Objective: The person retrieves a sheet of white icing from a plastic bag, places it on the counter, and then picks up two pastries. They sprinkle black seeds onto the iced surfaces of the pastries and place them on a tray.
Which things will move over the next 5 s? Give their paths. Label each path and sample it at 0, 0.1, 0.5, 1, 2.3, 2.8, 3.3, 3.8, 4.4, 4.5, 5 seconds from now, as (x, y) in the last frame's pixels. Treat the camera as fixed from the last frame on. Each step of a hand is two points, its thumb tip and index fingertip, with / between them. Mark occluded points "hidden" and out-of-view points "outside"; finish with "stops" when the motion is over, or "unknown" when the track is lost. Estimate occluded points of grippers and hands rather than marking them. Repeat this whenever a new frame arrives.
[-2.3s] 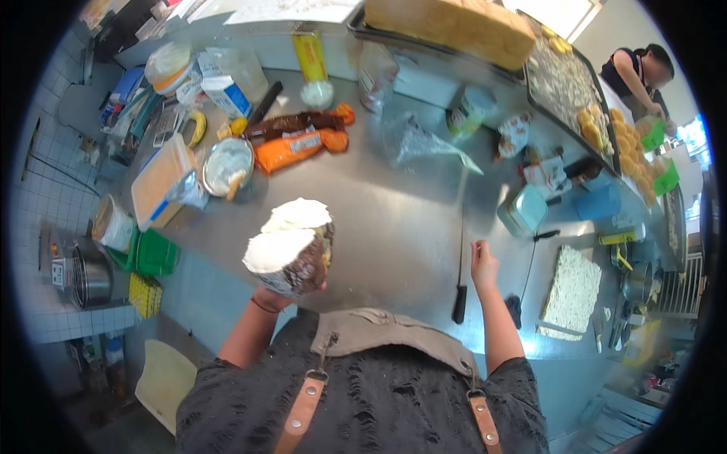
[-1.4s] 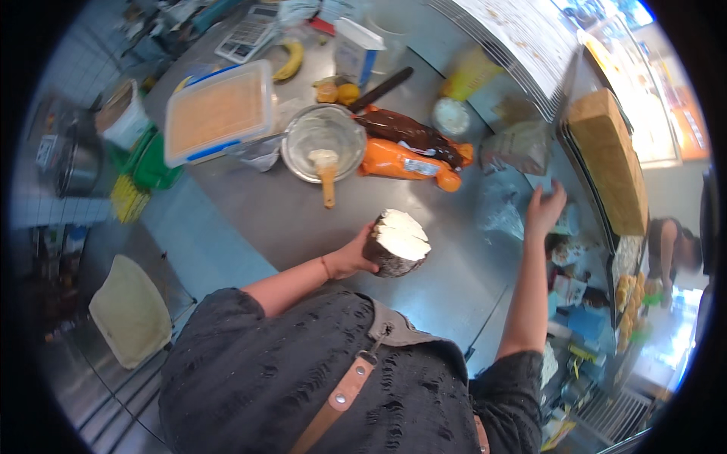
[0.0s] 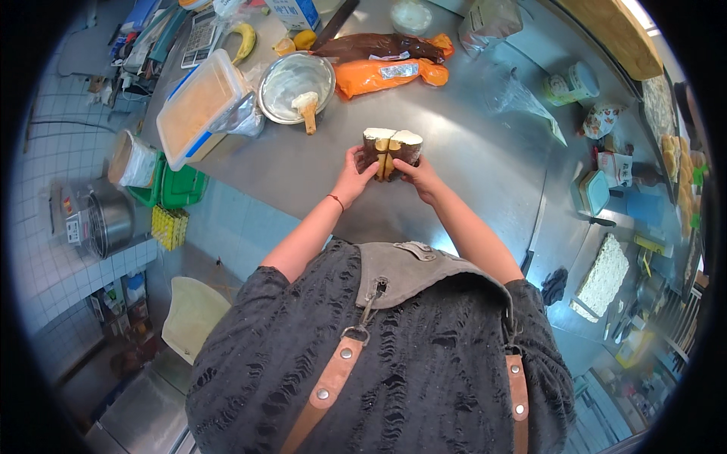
cream-topped pastry half: (404, 153) (405, 153) (412, 159) (427, 167) stops
left hand: (378, 165)/(363, 147) (379, 163)/(364, 146) (370, 160)/(357, 147) (304, 245)/(310, 229) outside outside outside outside outside outside outside
right hand: (393, 161)/(399, 154) (396, 160)/(402, 154) (405, 168)/(414, 160) (410, 249)/(408, 238) (293, 195)/(304, 196) (286, 203)/(294, 204) (193, 43)/(192, 28) outside outside outside outside

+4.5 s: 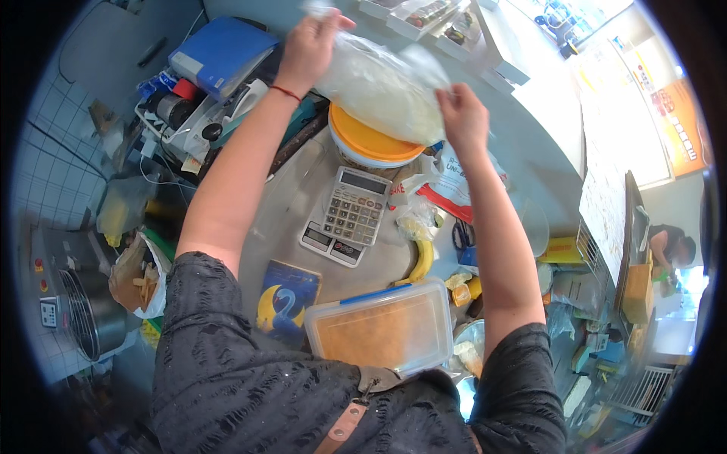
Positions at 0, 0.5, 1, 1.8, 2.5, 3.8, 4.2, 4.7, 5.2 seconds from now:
clear bag of pale yellow powder: (384, 96) (371, 94) (378, 101) (406, 118) (409, 82) (463, 410) (516, 437) (518, 429) (542, 400)
translucent plastic carrier bag: (382, 84) (360, 77) (371, 78) (436, 88) (448, 128) (407, 165) (407, 165) (407, 165) hidden
left hand: (341, 20)/(351, 30) (324, 24)/(342, 23) (313, 47)/(331, 43) (387, 87)/(392, 37) (419, 6)/(417, 11) (495, 407)/(488, 387) (541, 428)/(533, 426) (523, 429)/(520, 431) (546, 397)/(543, 398)
right hand: (440, 91)/(449, 92) (377, 87)/(386, 76) (420, 84)/(422, 74) (441, 53)/(435, 46) (439, 145)/(447, 137) (446, 431)/(449, 429) (468, 444)/(479, 442) (509, 397)/(526, 397) (536, 391)/(546, 387)

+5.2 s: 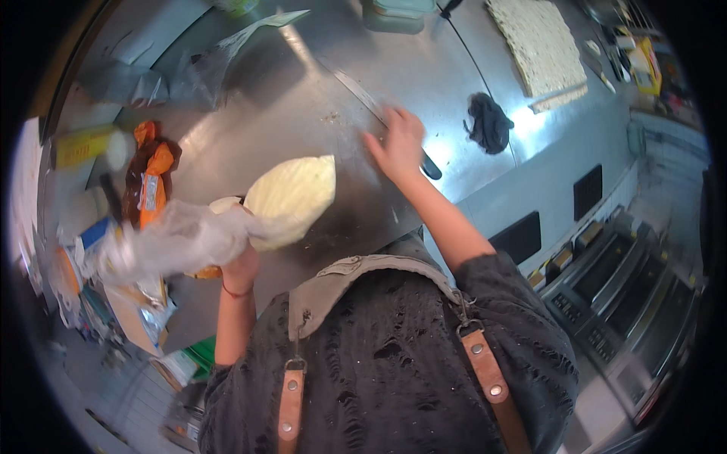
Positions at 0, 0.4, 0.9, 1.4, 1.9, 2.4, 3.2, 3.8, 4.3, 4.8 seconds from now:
clear bag of pale yellow powder: (284, 204) (255, 151) (261, 121) (268, 129) stops
long black-handled serrated knife: (373, 108) (390, 86) (414, 55) stops
left hand: (239, 221)/(248, 220) (191, 158)/(182, 150) (228, 124)/(212, 128) (323, 131)/(317, 124) (321, 121)/(318, 119) (537, 288)/(537, 295) (339, 132)/(316, 106) (394, 147)/(392, 111) (352, 206)/(322, 186) (408, 236)/(420, 224)
right hand: (368, 137)/(388, 109) (446, 120)/(446, 105) (398, 109)/(399, 105) (340, 114)/(337, 110) (379, 103)/(379, 101) (563, 257)/(548, 270) (467, 123)/(481, 97) (430, 175)/(450, 134) (379, 171)/(385, 122) (383, 115)/(372, 74)

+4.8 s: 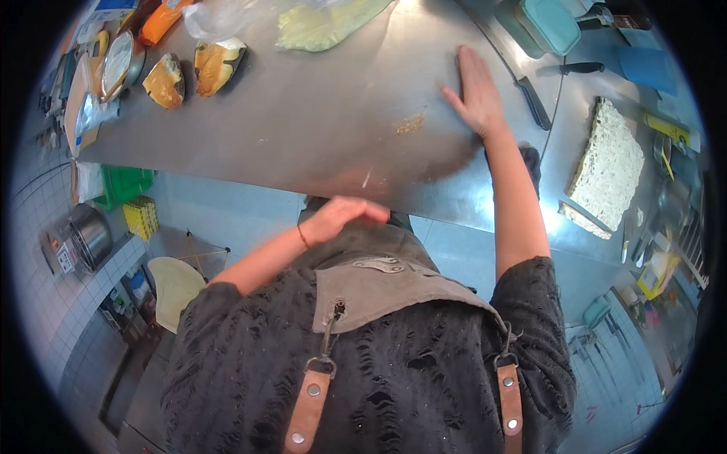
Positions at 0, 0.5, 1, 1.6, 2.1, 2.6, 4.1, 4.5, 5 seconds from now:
left hand: (363, 209)/(383, 208) (361, 196)/(382, 205) (281, 176)/(301, 175) (237, 176)/(251, 172) (138, 231)/(135, 220) (74, 235)/(70, 225) (46, 208)/(46, 196) (104, 204)/(106, 191) (121, 216)/(139, 221)
right hand: (439, 85)/(463, 47) (337, 236)/(334, 192) (306, 133)/(319, 91) (264, 156)/(266, 112) (97, 188)/(106, 205) (64, 192)/(70, 201) (106, 204)/(117, 190) (191, 305)/(203, 306) (196, 317)/(197, 314)

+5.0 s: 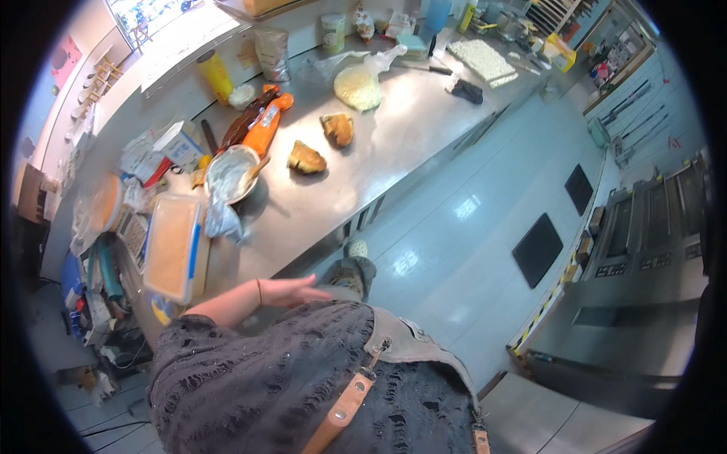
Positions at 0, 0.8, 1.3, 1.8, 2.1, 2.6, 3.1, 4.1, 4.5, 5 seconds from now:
clear bag of pale yellow powder: (359, 86) (364, 79) (372, 60) (397, 42) (380, 83) (372, 82) (373, 88) stops
silver resealable pouch: (271, 54) (271, 54) (271, 54) (271, 54) (271, 54) (271, 54) (280, 58) (451, 78) (457, 87) (460, 92)
left hand: (315, 277)/(328, 297) (367, 73)/(365, 78) (335, 54)/(335, 50) (368, 42)/(356, 34) (374, 87)/(370, 82) (305, 38)/(295, 48) (262, 50)/(262, 55) (452, 70)/(448, 71) (465, 82)/(463, 91) (470, 75)/(469, 85)
right hand: (450, 354)/(446, 362) (386, 69)/(387, 47) (388, 23)/(388, 26) (422, 44)/(421, 27) (390, 79)/(381, 73) (409, 70)/(403, 64) (478, 85)/(470, 77) (459, 66)/(457, 71) (467, 83)/(466, 89) (469, 81)/(468, 89)

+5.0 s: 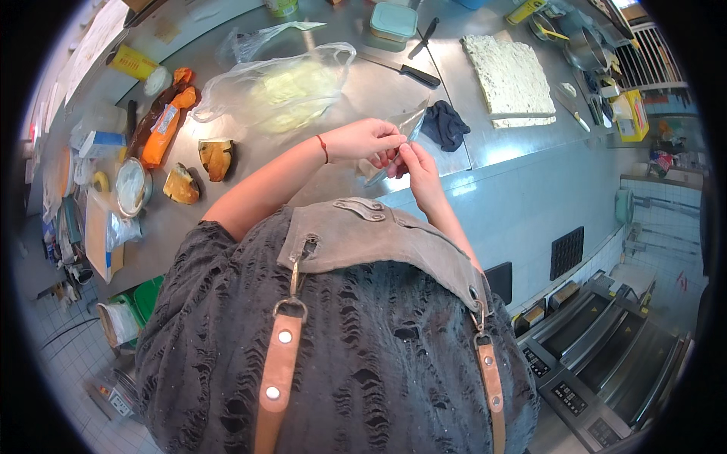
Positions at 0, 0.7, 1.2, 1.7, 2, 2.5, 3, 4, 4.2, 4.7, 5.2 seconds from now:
cream-topped pastry half: (182, 185) (182, 185) (182, 185) (182, 185) (182, 185) (183, 184) (157, 185) (164, 127) (175, 117) (175, 104) (171, 96)
cream-topped pastry half: (216, 159) (216, 159) (216, 159) (216, 159) (216, 159) (216, 156) (178, 156) (203, 95) (215, 94) (218, 95) (204, 125)
silver resealable pouch: (393, 148) (388, 151) (395, 125) (390, 126) (397, 118) stops
left hand: (404, 140)/(397, 154) (403, 138)/(392, 151) (369, 114)/(362, 129) (218, 192)/(206, 192) (193, 199)/(190, 213) (191, 181)/(193, 185) (172, 182)/(168, 174) (246, 144)/(170, 128) (251, 141)/(176, 121) (270, 132)/(167, 126) (228, 158)/(201, 125)
right hand: (403, 147)/(393, 159) (399, 145)/(390, 155) (434, 131)/(440, 138) (411, 97)/(408, 95) (290, 161)/(286, 155) (224, 158)/(242, 151) (194, 147)/(202, 129) (254, 141)/(257, 78) (260, 134)/(265, 81) (238, 141)/(257, 89) (382, 200)/(369, 188)

